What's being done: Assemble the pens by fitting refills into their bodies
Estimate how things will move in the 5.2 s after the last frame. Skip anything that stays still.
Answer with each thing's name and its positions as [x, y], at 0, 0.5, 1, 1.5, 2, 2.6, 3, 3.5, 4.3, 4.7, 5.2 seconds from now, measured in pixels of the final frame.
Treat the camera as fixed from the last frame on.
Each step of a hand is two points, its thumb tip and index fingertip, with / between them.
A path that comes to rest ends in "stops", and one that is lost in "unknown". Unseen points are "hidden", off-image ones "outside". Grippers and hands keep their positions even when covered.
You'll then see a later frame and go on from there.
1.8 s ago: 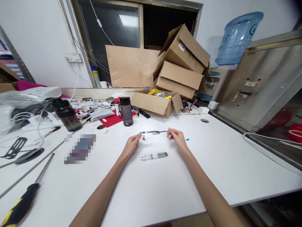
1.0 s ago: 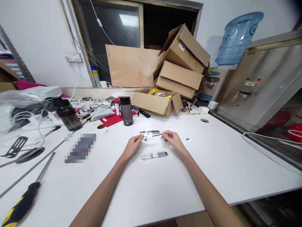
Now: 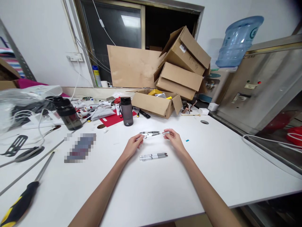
white pen with gray grip: [149, 136] [149, 135] [152, 137] [152, 138] [153, 139] [153, 139] [153, 139] [154, 141] [146, 145] [145, 149] [153, 146]
left hand: [145, 136]/[144, 142] [145, 136]/[144, 142] [147, 138]/[148, 142] [149, 140]/[150, 141] [148, 141]/[151, 140] [148, 140]/[150, 139] [149, 140]/[151, 140] [150, 141]/[152, 140] [145, 134]/[149, 135] [153, 139]/[151, 142] [152, 140]/[154, 143]
right hand: [166, 134]/[164, 131] [166, 133]/[164, 132] [160, 137]/[159, 136] [160, 136]/[159, 139] [161, 137]/[158, 139] [161, 138]/[158, 137] [160, 138]/[157, 138] [159, 137]/[157, 139] [152, 146]/[153, 151] [155, 138]/[153, 141] [159, 133]/[159, 138]

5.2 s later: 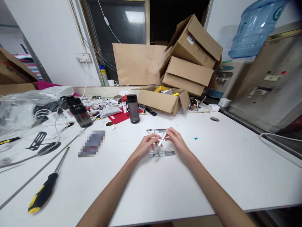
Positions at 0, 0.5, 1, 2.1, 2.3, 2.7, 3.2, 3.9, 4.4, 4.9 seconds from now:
white pen with gray grip: [160, 143] [175, 136] [176, 136] [178, 133] [178, 133] [178, 134] [179, 133] [177, 133] [159, 139] [160, 135]
left hand: [160, 138]/[162, 141] [151, 139]/[154, 139] [151, 139]/[154, 140] [152, 140]/[155, 141] [152, 140]/[155, 141] [152, 140]/[155, 141] [152, 140]/[155, 142] [151, 138]/[155, 139] [159, 140]/[160, 138] [153, 134]/[152, 135]
right hand: [166, 130]/[166, 135] [181, 123]/[180, 126] [184, 124]/[185, 129] [188, 122]/[188, 127] [188, 122]/[188, 127] [188, 122]/[188, 126] [189, 121]/[188, 126] [180, 126]/[181, 124] [163, 140]/[161, 140] [169, 135]/[167, 136]

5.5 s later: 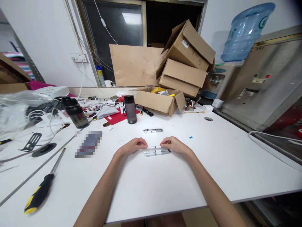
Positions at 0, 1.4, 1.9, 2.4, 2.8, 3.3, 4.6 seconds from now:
white pen with gray grip: [153, 131] [153, 131] [154, 133] [153, 138] stops
left hand: [148, 146]/[147, 149] [143, 131]/[143, 131] [146, 134]/[145, 131] [151, 142]/[152, 138] [151, 140]/[153, 139] [151, 137]/[153, 143] [150, 136]/[148, 144]
right hand: [162, 146]/[161, 148] [164, 136]/[163, 129] [162, 135]/[162, 133] [160, 138]/[159, 139] [162, 137]/[161, 140] [164, 136]/[161, 140] [161, 135]/[160, 139]

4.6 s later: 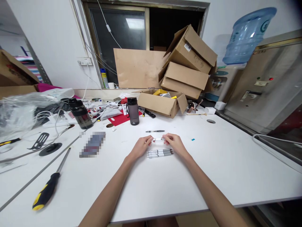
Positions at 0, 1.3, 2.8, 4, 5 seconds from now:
thin black pen refill: hidden [162, 135] [167, 129] [165, 128] [167, 129]
right hand: [163, 136]/[163, 141] [167, 134]/[166, 129] [173, 129]/[172, 133] [171, 129]/[170, 131] [175, 127]/[173, 135]

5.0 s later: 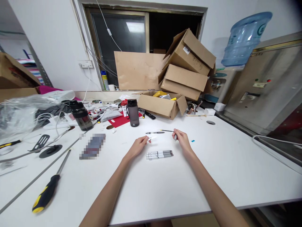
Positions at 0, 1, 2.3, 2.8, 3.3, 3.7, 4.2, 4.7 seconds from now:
white pen with gray grip: [152, 137] [151, 135] [155, 138] [153, 138] [154, 137] [156, 138] [158, 140] [159, 140]
thin black pen refill: [167, 131] [164, 133] [161, 138] [161, 135] [161, 136] hidden hidden hidden
right hand: [174, 128]/[173, 137] [171, 132]/[170, 132] [165, 137]/[163, 139] [171, 132]/[171, 131] [170, 133]/[170, 132] [164, 137]/[164, 136] [166, 136]/[164, 134] [166, 137]/[164, 137]

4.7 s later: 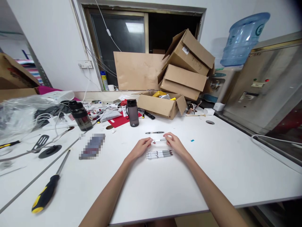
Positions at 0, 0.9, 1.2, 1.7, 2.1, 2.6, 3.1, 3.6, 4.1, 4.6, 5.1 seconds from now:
white pen with gray grip: [158, 140] [160, 143] [159, 142] [157, 136] [152, 143] [171, 139] [174, 139] [177, 136] stops
left hand: [153, 139]/[150, 147] [154, 141]/[153, 148] [154, 141]/[153, 148] [155, 136]/[156, 134] [156, 136]/[159, 140] [146, 134]/[150, 137] [148, 137]/[151, 140] stops
right hand: [166, 137]/[164, 137] [167, 139]/[164, 139] [167, 137]/[164, 140] [164, 136]/[162, 139] [161, 137]/[157, 137] [178, 126]/[177, 129] [183, 127]/[184, 133] [186, 125]/[186, 131] [187, 126]/[188, 130] [190, 126]/[190, 130] [190, 127]/[191, 130]

